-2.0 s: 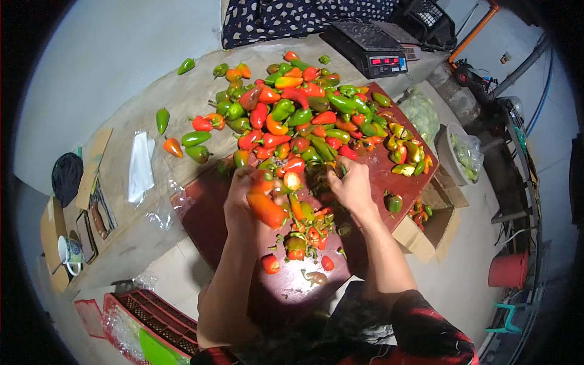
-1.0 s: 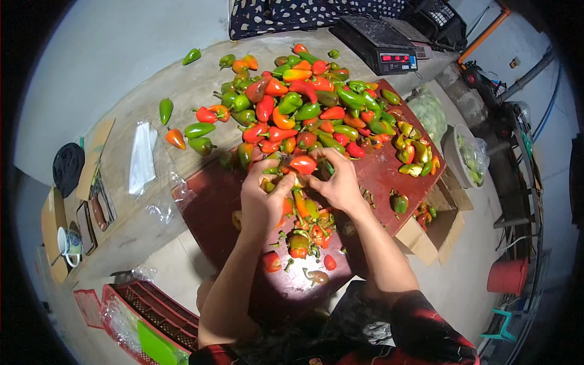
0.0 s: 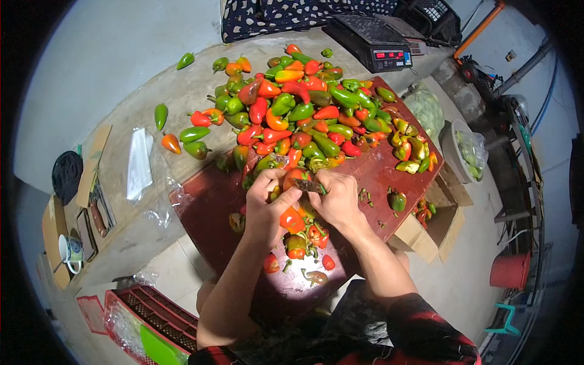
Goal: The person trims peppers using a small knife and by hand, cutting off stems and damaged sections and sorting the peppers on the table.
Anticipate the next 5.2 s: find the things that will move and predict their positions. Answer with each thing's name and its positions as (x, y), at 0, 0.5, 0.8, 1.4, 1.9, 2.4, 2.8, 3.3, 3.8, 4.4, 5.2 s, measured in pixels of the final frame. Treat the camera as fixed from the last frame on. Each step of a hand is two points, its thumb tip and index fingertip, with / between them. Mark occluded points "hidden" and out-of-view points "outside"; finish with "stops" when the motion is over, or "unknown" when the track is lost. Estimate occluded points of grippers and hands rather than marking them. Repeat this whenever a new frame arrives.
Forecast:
small green-handled knife: (315, 187) (329, 185) (348, 171) (309, 193) (314, 186) (378, 184) (427, 194) (389, 167) (359, 172) (326, 188) (344, 174)
long orange pepper: (291, 220) (297, 225) (287, 218) (297, 220) (302, 216) (378, 169) (441, 192) hidden hidden hidden hidden
small red-orange pepper: (294, 180) (303, 187) (292, 179) (289, 187) (298, 184) (392, 139) hidden hidden hidden hidden hidden
small olive pepper: (275, 193) (281, 199) hidden hidden hidden (383, 147) hidden hidden hidden hidden hidden
left hand: (297, 190)/(291, 172) (306, 197)/(302, 177) (290, 185)/(292, 169) (294, 183)/(292, 173) (279, 176)/(298, 169) (269, 174)/(271, 164) (248, 167)/(246, 155) (239, 169)/(234, 151) (240, 169)/(233, 154) (299, 189)/(293, 167) (317, 197)/(313, 177)
right hand: (311, 187)/(320, 186) (323, 182)/(328, 179) (322, 173)/(331, 179) (292, 217)/(296, 168) (293, 206)/(300, 167) (398, 150)/(382, 136) (457, 198)/(445, 189) (380, 164)/(384, 156) (350, 177)/(355, 169) (314, 192)/(324, 190) (337, 181)/(345, 176)

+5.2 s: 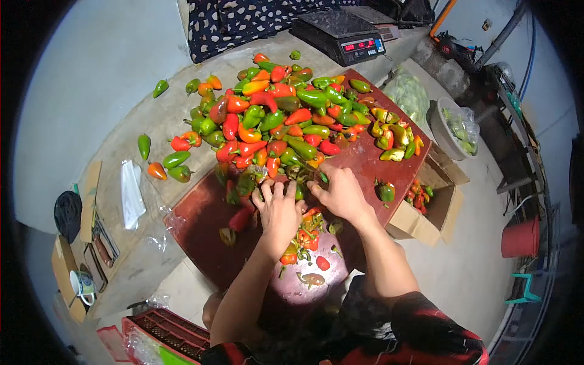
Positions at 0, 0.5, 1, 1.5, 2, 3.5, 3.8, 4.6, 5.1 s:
small green-handled knife: (320, 175) (314, 187) (304, 197) (309, 192) (308, 184) (314, 183) (296, 198) (327, 171) (289, 207)
small green pepper: (296, 193) (290, 189) (289, 189) (294, 190) (291, 195) (268, 219) (272, 225) (270, 231) (271, 219)
left hand: (299, 202)/(292, 183) (297, 196)/(287, 180) (295, 207)/(284, 180) (299, 209)/(290, 183) (293, 207)/(290, 185) (275, 193)/(278, 177) (280, 199)/(282, 179) (266, 208)/(283, 184) (258, 188)/(277, 183)
right hand: (314, 184)/(322, 177) (308, 191)/(316, 187) (303, 198)/(312, 195) (309, 190)/(313, 184) (309, 190)/(312, 184) (297, 199)/(304, 183) (297, 197)/(304, 193) (314, 171)/(324, 172) (271, 236)/(269, 178)

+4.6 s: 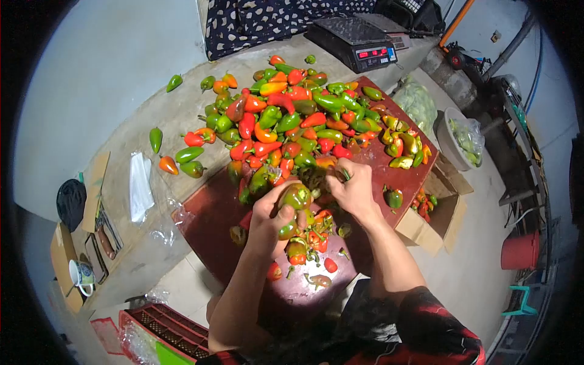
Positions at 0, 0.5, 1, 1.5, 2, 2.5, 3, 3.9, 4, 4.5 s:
small green-handled knife: (342, 174) (305, 208) (310, 205) (452, 171) (433, 163) (405, 160) (313, 211) (322, 193) (336, 185) (340, 116)
small green pepper: (287, 229) (286, 218) (298, 209) hidden hidden hidden hidden hidden hidden hidden
large bright green pepper: (328, 102) (328, 102) (328, 102) (328, 102) (328, 102) (333, 128) (291, 206) (303, 218) (300, 222) (282, 208)
left hand: (288, 206)/(300, 184) (274, 188)/(292, 183) (293, 194)/(290, 178) (291, 187)/(291, 170) (339, 139)/(338, 129) (349, 138)/(341, 117) (304, 214)/(293, 197) (321, 226)/(307, 209) (320, 229)/(307, 211) (289, 214)/(291, 210)
right hand: (330, 174)/(339, 175) (285, 235)/(287, 177) (296, 219)/(296, 184) (444, 173)/(462, 165) (424, 161)/(431, 157) (393, 158)/(401, 168) (310, 213)/(317, 207) (316, 197)/(323, 195) (325, 184)/(332, 184) (331, 124)/(338, 111)

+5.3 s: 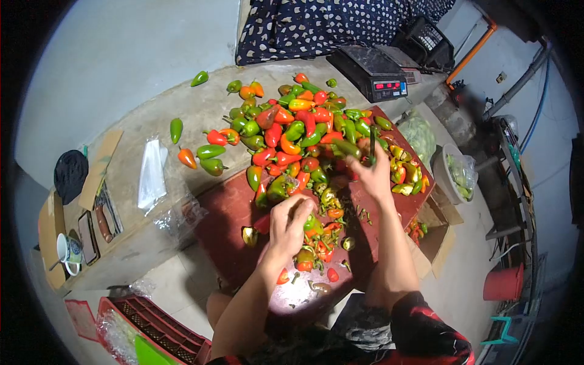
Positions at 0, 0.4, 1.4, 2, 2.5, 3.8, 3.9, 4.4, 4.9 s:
small green-handled knife: (372, 153) (357, 200) (333, 221) (332, 221) hidden (380, 152) (369, 169) (336, 204) (321, 213)
large bright green pepper: (308, 220) (304, 213) (321, 236) (312, 227) (330, 217) hidden hidden hidden hidden
brownish-green pepper: (347, 149) (333, 206) (328, 209) (320, 206) (336, 200) hidden hidden hidden hidden
small red pepper: (364, 142) (364, 142) (364, 142) (364, 142) (364, 142) (368, 152) (354, 171) (310, 200) (318, 202)
left hand: (302, 201)/(313, 212) (322, 208)/(314, 192) (329, 217)/(330, 203) (310, 204)/(316, 196) (315, 204)/(316, 191) (320, 213)/(316, 205) (323, 211)/(316, 198) (318, 205)/(314, 195) (327, 214)/(323, 205)
right hand: (350, 159)/(360, 146) (336, 218)/(339, 196) (336, 212)/(345, 211) (311, 239)/(321, 190) (334, 224)/(342, 187) (362, 159)/(375, 147) (345, 183)/(357, 168) (318, 224)/(331, 211) (330, 208)/(332, 208)

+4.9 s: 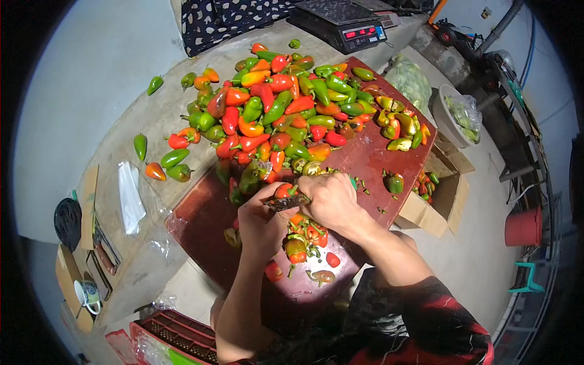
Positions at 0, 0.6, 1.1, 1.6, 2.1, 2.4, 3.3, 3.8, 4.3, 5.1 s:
small green-handled knife: (296, 201) (341, 147) (345, 139) (349, 131) (320, 175) (301, 199) (296, 210) (333, 157) (320, 190) (344, 188)
small red pepper: (285, 192) (288, 199) (272, 205) (274, 210) (255, 206) (269, 209) (272, 216) (274, 221) (275, 219) (278, 216)
plump green pepper: hidden hidden hidden (324, 110) (267, 191) (284, 200) (286, 203) (292, 212) (293, 206) (296, 206)
left hand: (297, 205)/(292, 193) (298, 210)/(295, 194) (271, 199)/(278, 190) (269, 198)/(281, 192) (283, 198)/(277, 190) (292, 208)/(279, 204) (296, 214)/(280, 211) (302, 219)/(282, 216) (298, 207)/(283, 200) (305, 212)/(290, 195)
right hand: (305, 193)/(307, 191) (332, 152)/(339, 149) (320, 98)/(331, 79) (323, 128)/(335, 110) (295, 201)/(302, 186) (304, 197)/(310, 191) (302, 192)/(307, 192) (334, 161)/(340, 159) (294, 221)/(294, 191) (306, 202)/(307, 185)

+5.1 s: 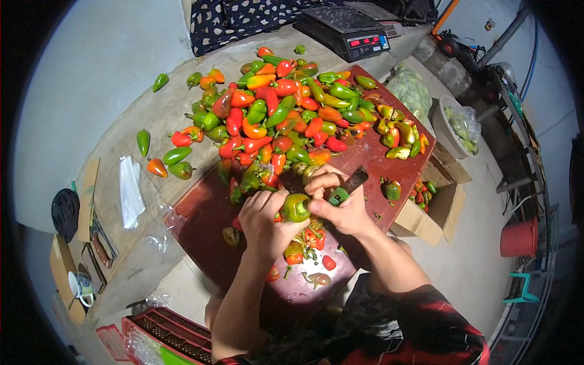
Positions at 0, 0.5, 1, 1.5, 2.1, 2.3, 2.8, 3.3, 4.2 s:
small green-handled knife: (343, 191) (333, 197) (339, 183) (336, 184) (313, 192) (319, 191) (451, 156) (389, 119) (335, 180)
small red pepper: (278, 216) (277, 211) (276, 206) (274, 201) (295, 198) (296, 193) (449, 142) hidden hidden
plump green pepper: (296, 207) (292, 205) (291, 202) (307, 190) (305, 200) (311, 196) (451, 156) hidden hidden
orange pepper with green stem: (329, 113) (329, 113) (329, 113) (329, 113) (329, 113) (329, 113) (329, 113) (329, 113) (294, 175)
left hand: (304, 214)/(290, 196) (296, 208)/(280, 192) (294, 207)/(281, 190) (300, 209)/(283, 170) (309, 223)/(292, 166) (308, 226)/(287, 167) (305, 224)/(277, 164) (287, 211)/(284, 187) (285, 193)/(281, 175)
right hand: (306, 203)/(308, 187) (304, 201)/(307, 195) (308, 189)/(310, 169) (305, 200)/(307, 174) (289, 220)/(289, 181) (294, 211)/(292, 179) (438, 148)/(448, 140) (377, 118)/(382, 116) (307, 191)/(312, 170)

